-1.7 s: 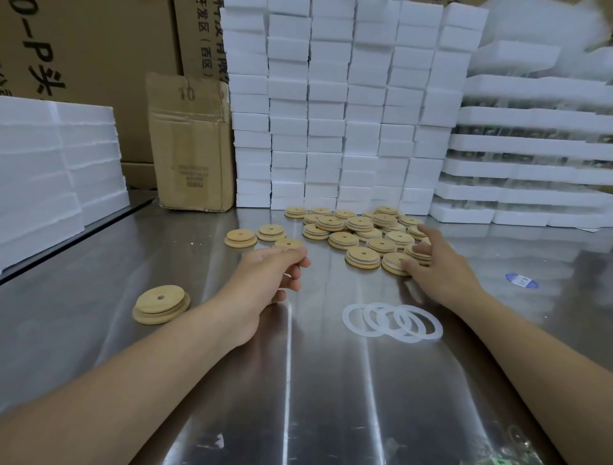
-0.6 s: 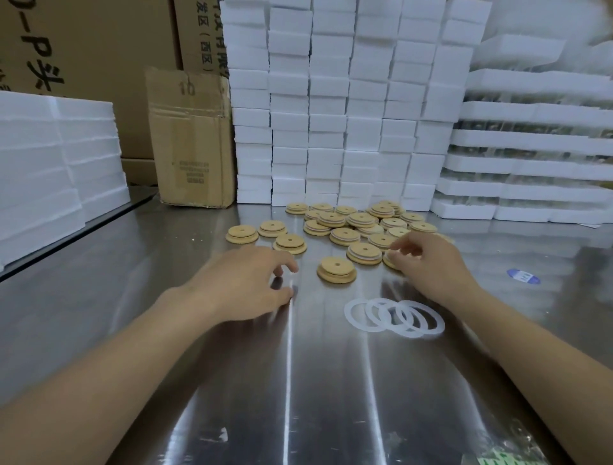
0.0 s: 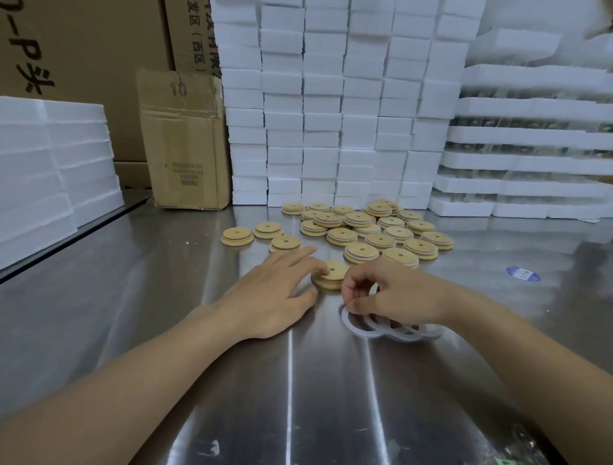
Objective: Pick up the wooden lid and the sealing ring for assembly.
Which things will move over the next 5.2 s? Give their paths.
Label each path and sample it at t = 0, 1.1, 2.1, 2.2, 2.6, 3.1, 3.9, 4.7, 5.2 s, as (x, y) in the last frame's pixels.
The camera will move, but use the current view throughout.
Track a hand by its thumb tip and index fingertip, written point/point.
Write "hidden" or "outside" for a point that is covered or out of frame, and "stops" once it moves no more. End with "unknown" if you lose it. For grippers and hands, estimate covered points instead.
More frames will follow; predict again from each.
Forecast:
round wooden lid: (331, 274) (315, 279) (318, 278) stops
translucent white sealing ring: (365, 320) (326, 291) (321, 278) stops
left hand: (317, 291)/(331, 275) (321, 279)/(329, 247) (310, 262)/(324, 252) (306, 262)/(323, 252) (308, 262)/(318, 247) (308, 266)/(304, 266) (303, 270)/(298, 272) (301, 285)/(295, 286) (304, 290)/(300, 292)
right hand: (350, 302)/(349, 305) (329, 272)/(330, 263) (335, 264)/(335, 266) (335, 264)/(335, 266) (335, 266)/(338, 271) (336, 265)/(340, 270) (335, 261)/(340, 269) (336, 273)/(344, 281) (338, 270)/(346, 277)

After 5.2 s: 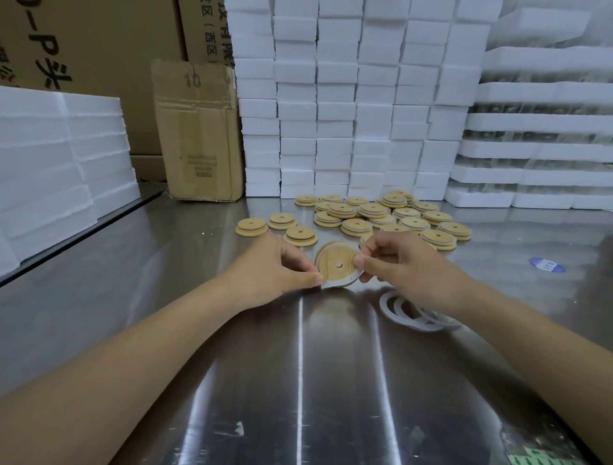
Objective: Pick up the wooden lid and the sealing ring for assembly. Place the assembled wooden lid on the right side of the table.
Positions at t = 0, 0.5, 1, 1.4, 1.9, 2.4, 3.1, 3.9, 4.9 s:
round wooden lid: (337, 264) (340, 266) (338, 257) (331, 263) (331, 264) (325, 270) (322, 261) (315, 249) (414, 236)
translucent white sealing ring: (339, 267) (341, 268) (340, 259) (331, 265) (333, 265) (326, 272) (324, 261) (316, 252) (415, 239)
left hand: (321, 279)/(317, 281) (331, 282)/(324, 285) (332, 285)/(321, 282) (327, 278)/(326, 261) (324, 279)/(323, 272) (340, 279)/(334, 273) (333, 268)/(334, 258) (326, 241)/(324, 223) (303, 226)/(306, 218)
right hand: (355, 259)/(363, 266) (357, 259)/(363, 266) (358, 251)/(362, 258) (350, 259)/(356, 264) (355, 277)/(360, 282) (340, 266)/(352, 263) (342, 269)/(349, 276) (336, 260)/(338, 265) (404, 243)/(410, 232)

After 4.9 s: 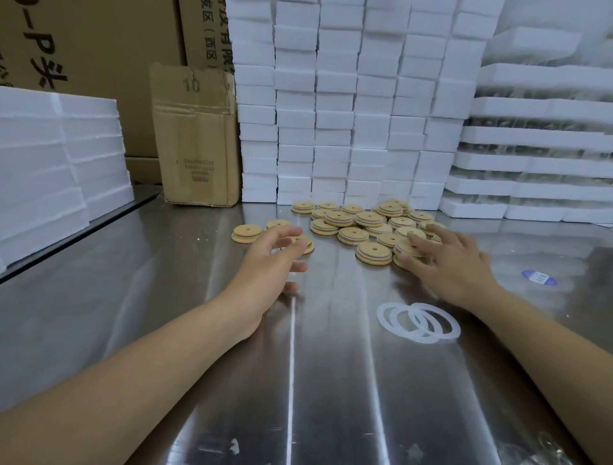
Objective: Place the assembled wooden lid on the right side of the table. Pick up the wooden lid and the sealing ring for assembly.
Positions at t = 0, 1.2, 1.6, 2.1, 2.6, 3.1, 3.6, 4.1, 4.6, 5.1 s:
round wooden lid: (411, 246) (416, 218) stops
round wooden lid: (247, 233) (252, 238) (268, 243) (327, 258) (357, 270) (359, 272) (352, 269) (353, 268) (340, 270) (348, 267)
translucent white sealing ring: (400, 318) (400, 318) (401, 318) (377, 312) (358, 270) (356, 272) (350, 268) (351, 268) (339, 266) (343, 267)
left hand: (301, 235)/(304, 227) (270, 242)/(249, 227) (288, 237)/(265, 221) (323, 260)/(323, 241) (361, 275)/(363, 242) (345, 260)/(368, 240) (335, 256)/(355, 240) (340, 267)/(354, 243) (338, 271)/(349, 246) (353, 282)/(344, 245)
right hand: (401, 253)/(406, 242) (406, 257)/(412, 243) (394, 300)/(392, 300) (368, 287)/(365, 285) (363, 253)/(366, 246) (363, 254)/(367, 246) (370, 266)/(375, 257) (368, 274)/(372, 260) (359, 270)/(358, 254) (360, 261)/(361, 252)

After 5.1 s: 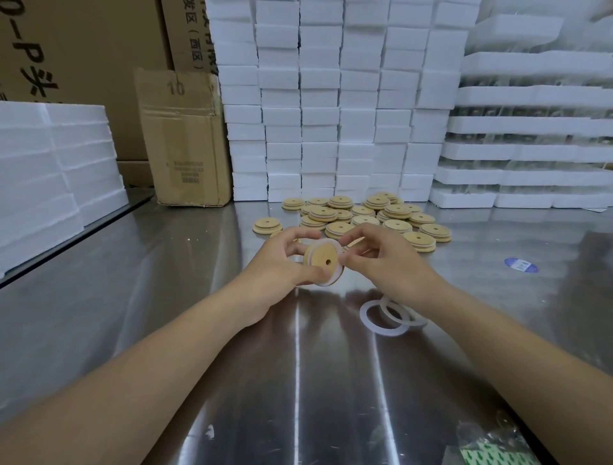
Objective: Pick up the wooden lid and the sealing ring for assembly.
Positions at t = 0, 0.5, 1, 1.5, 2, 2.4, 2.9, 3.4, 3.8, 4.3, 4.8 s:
left hand: (332, 276)/(324, 240) (327, 246)/(330, 239) (315, 249)/(314, 246) (329, 258)/(326, 252) (329, 261)/(327, 255) (321, 249)/(322, 256) (314, 246)/(321, 247) (330, 253)/(340, 259) (324, 247)/(333, 256) (320, 244)/(330, 245) (330, 256)/(331, 244)
right hand: (340, 256)/(341, 247) (342, 249)/(344, 255) (329, 276)/(339, 277) (338, 253)/(344, 258) (346, 254)/(351, 260) (340, 260)/(345, 271) (343, 253)/(352, 265) (339, 267)/(349, 274) (352, 247)/(358, 259) (333, 258)/(337, 255) (334, 259)/(338, 254)

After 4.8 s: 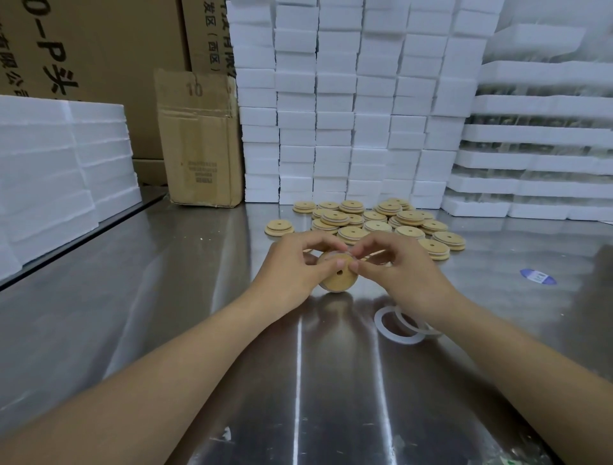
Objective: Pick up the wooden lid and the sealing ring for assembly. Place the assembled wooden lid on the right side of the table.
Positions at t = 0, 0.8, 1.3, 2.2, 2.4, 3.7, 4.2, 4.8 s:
round wooden lid: (338, 272) (348, 261) (407, 251) hidden hidden hidden hidden hidden
translucent white sealing ring: (338, 270) (348, 263) (407, 254) hidden hidden hidden hidden hidden
round wooden lid: (297, 241) (297, 241) (297, 241) (297, 241) (296, 250) (343, 261) (348, 266) (342, 266)
translucent white sealing ring: (419, 318) (419, 318) (419, 318) (419, 318) (419, 318) (354, 272) (346, 266) (342, 264)
left hand: (346, 260)/(347, 249) (329, 246)/(320, 263) (311, 236)/(320, 254) (295, 253)/(293, 228) (298, 254)/(289, 246) (342, 267)/(349, 236) (343, 252)/(352, 236) (334, 254)/(342, 238)
right hand: (349, 264)/(353, 259) (362, 258)/(371, 258) (421, 245)/(428, 258) (399, 253)/(391, 251) (383, 276)/(373, 281) (356, 257)/(357, 259) (358, 250)/(361, 254) (363, 259)/(366, 268)

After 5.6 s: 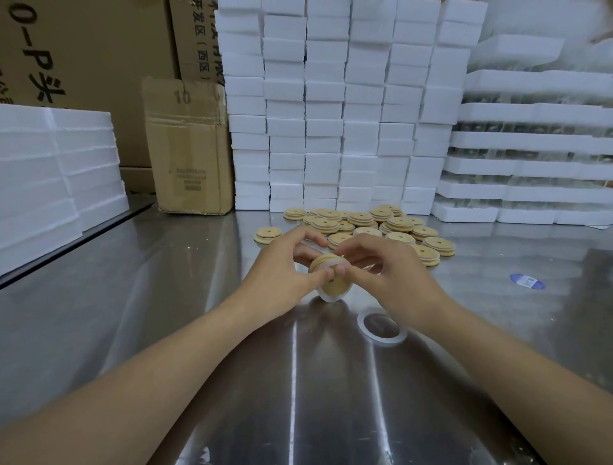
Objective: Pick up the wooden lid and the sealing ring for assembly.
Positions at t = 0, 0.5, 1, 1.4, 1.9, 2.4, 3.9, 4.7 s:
round wooden lid: (330, 276) (331, 279) (329, 280) (334, 277) (334, 277) (337, 275) (343, 275) (333, 239)
translucent white sealing ring: (332, 281) (331, 279) (328, 281) (333, 279) (333, 277) (337, 274) (344, 273) (336, 238)
left hand: (339, 269)/(327, 249) (324, 267)/(318, 261) (321, 265)/(317, 260) (322, 274)/(312, 273) (316, 270)/(309, 271) (324, 269)/(317, 270) (325, 274)/(321, 268) (320, 246)/(320, 216)
right hand: (338, 268)/(335, 255) (341, 273)/(340, 263) (341, 275)/(335, 259) (344, 271)/(333, 253) (350, 271)/(342, 254) (353, 268)/(337, 244) (347, 273)/(343, 263) (343, 255)/(345, 229)

